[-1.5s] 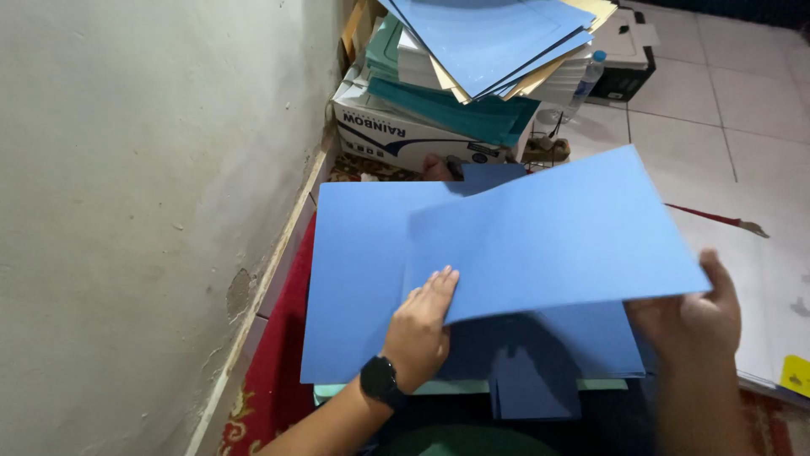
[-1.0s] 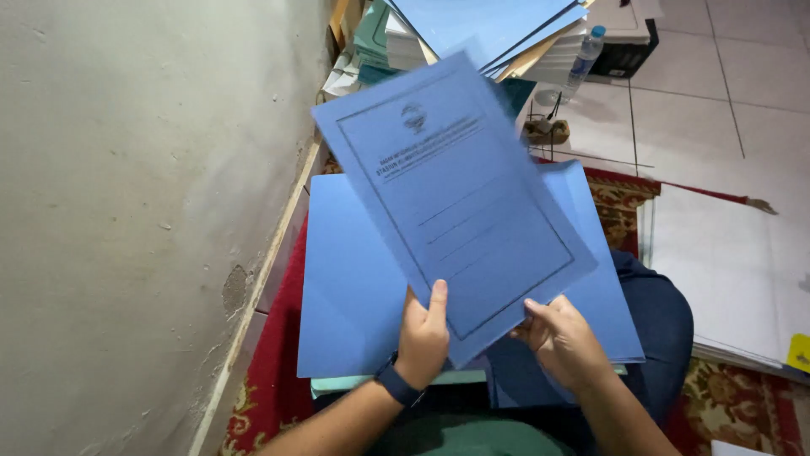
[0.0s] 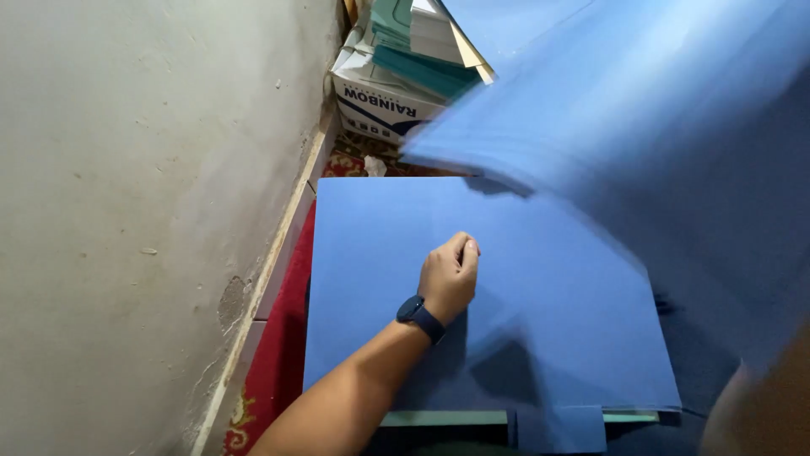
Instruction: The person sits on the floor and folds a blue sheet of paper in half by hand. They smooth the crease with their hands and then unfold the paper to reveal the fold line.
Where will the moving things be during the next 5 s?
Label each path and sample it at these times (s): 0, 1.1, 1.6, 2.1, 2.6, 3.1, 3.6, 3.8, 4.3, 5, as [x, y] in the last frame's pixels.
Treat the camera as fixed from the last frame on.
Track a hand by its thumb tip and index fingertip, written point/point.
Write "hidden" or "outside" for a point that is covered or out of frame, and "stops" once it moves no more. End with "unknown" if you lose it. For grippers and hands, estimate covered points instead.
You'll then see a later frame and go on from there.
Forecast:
blue printed paper folder: [645, 133] outside stops
left hand: [469, 244]/[474, 260] [491, 265]/[485, 271] [505, 324]/[509, 286] [515, 360]/[513, 315] [514, 360]/[512, 313] [500, 349]/[507, 307] [511, 355]/[507, 309] [520, 416]/[528, 351] [513, 438]/[529, 355] [514, 443]/[527, 352]
right hand: [805, 195]/[798, 202] [586, 252]/[584, 242] [592, 310]/[607, 286] [595, 313]/[613, 288] [596, 315]/[612, 291] [500, 364]/[509, 312] [536, 368]/[545, 327] [550, 402]/[553, 381] [544, 449]/[553, 394] [534, 449]/[551, 395]

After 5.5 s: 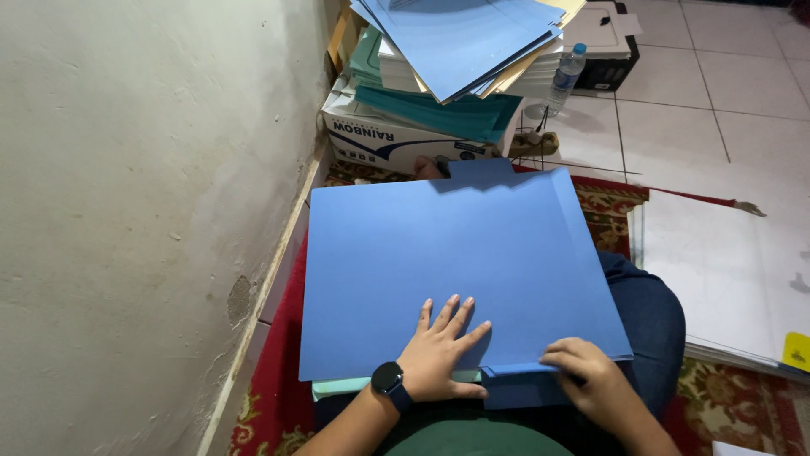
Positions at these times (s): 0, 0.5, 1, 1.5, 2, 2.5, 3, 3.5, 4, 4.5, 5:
blue printed paper folder: [453, 267] [448, 256] [448, 259] [445, 258] [448, 255] [443, 254] [444, 257] [442, 257] [444, 256] stops
left hand: [486, 397]/[491, 323] [488, 348]/[486, 342] [495, 394]/[496, 361] [483, 383]/[497, 353] [488, 348]/[479, 351] [475, 326]/[474, 304] [471, 316]/[469, 316] [473, 322]/[470, 319] [474, 326]/[469, 321] [482, 333]/[481, 322] [490, 344]/[487, 326]
right hand: [556, 370]/[540, 364] [547, 336]/[538, 336] [532, 390]/[529, 354] [533, 399]/[524, 349] [549, 339]/[544, 337] [503, 315]/[512, 297] [482, 312]/[490, 274] [475, 310]/[476, 273] [488, 306]/[495, 269] [520, 289]/[536, 257] [530, 287]/[545, 259]

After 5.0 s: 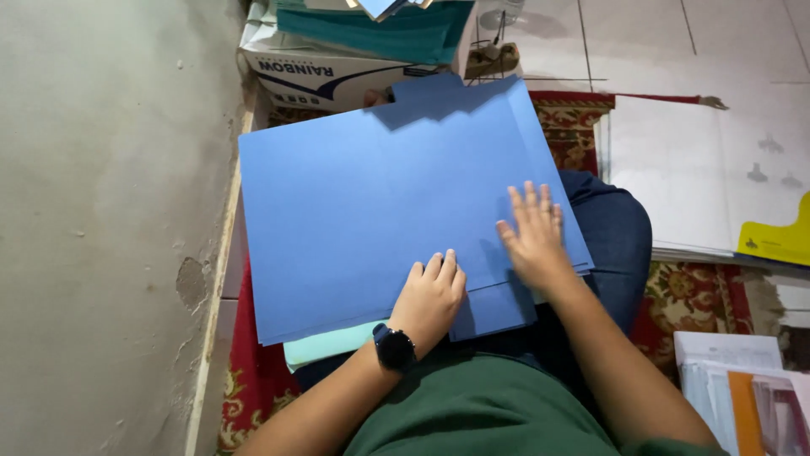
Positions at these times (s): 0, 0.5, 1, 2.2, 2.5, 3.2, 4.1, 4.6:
blue printed paper folder: [399, 200] [398, 196] [349, 184] [343, 199] stops
left hand: [462, 289]/[457, 272] [461, 274]/[481, 254] [447, 275]/[462, 257] [441, 303]/[467, 289] [447, 301]/[469, 286] [438, 306]/[466, 283] stops
right hand: [498, 225]/[510, 191] [595, 229]/[590, 211] [506, 273]/[518, 218] [481, 242]/[483, 204] [480, 251]/[482, 213] [479, 226]/[493, 187] [481, 193]/[494, 156] [479, 167]/[495, 132]

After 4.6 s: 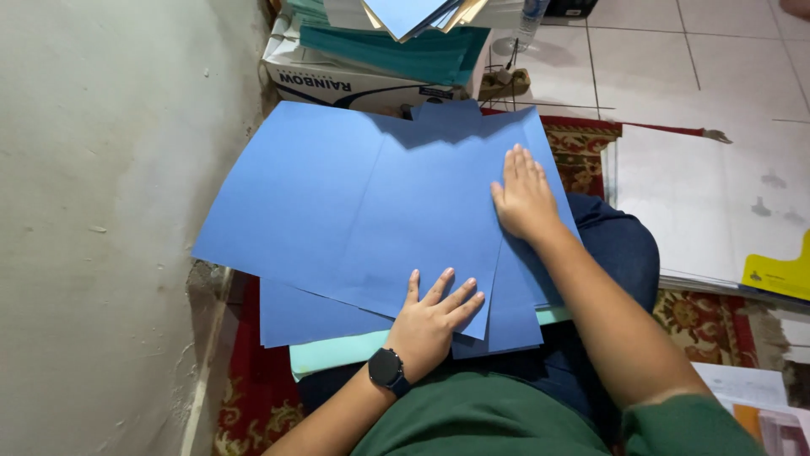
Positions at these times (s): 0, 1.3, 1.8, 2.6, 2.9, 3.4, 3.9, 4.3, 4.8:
blue printed paper folder: [363, 208] [382, 230] [432, 216] [430, 232] stops
left hand: [447, 315]/[481, 295] [415, 337]/[457, 330] [320, 201]/[314, 186] [404, 211]/[390, 182] [408, 210]/[383, 180] [428, 217]/[412, 180] [368, 262]/[333, 233] [402, 211]/[371, 183] [367, 217]/[346, 188]
right hand: [493, 183]/[510, 151] [585, 218]/[564, 196] [543, 211]/[552, 188] [430, 204]/[441, 171] [485, 208]/[503, 177] [417, 197]/[428, 160] [495, 217]/[518, 183] [460, 198]/[490, 166] [473, 179]/[492, 148]

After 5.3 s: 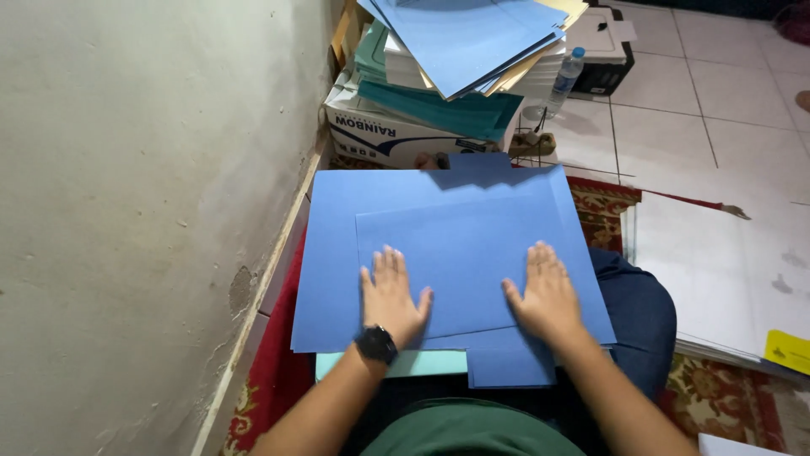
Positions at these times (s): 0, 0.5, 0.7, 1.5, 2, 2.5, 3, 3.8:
left hand: [430, 292]/[399, 255] [428, 240]/[417, 213] [396, 242]/[372, 217] [418, 285]/[399, 253] [441, 282]/[433, 250] [432, 237]/[429, 213] [421, 234]/[416, 211] [423, 233]/[416, 210]
right hand: [503, 284]/[531, 253] [451, 230]/[461, 202] [506, 220]/[523, 196] [524, 264]/[539, 237] [474, 309]/[471, 267] [461, 229]/[469, 201] [526, 279]/[540, 246] [507, 233]/[523, 205]

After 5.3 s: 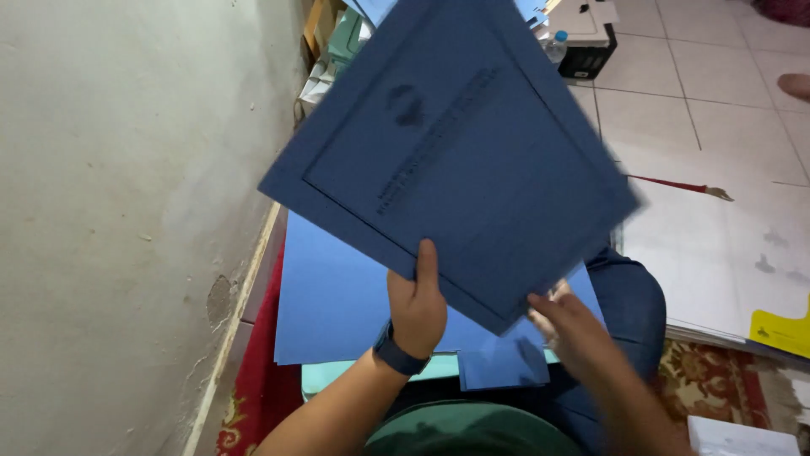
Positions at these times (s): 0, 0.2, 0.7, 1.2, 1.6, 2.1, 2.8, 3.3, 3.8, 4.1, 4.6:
blue printed paper folder: [453, 158] [450, 210] [495, 42] [430, 16] [431, 49] [431, 49] [431, 49] [431, 49] [431, 49] hidden hidden
stack of unfolded blue folder sheets: [430, 272] [430, 272] [430, 272] [430, 272] [430, 272] [430, 272] [430, 272] [432, 250] [421, 249] stops
left hand: [426, 248]/[410, 210] [422, 239]/[423, 243] [394, 181]/[413, 173] [426, 223]/[424, 223] [426, 218]/[428, 217] [423, 216]/[428, 214] [426, 216]/[430, 214] [425, 219]/[429, 216] [462, 326]/[467, 289] [457, 382]/[469, 308] [446, 376]/[463, 310]
right hand: [531, 293]/[549, 271] [522, 300]/[512, 282] [489, 131]/[511, 138] [432, 63]/[438, 75] [551, 218]/[569, 200] [547, 227]/[563, 220] [548, 229]/[567, 218] [567, 254]/[576, 239] [553, 258]/[560, 224] [516, 319]/[513, 286] [498, 393]/[483, 325]

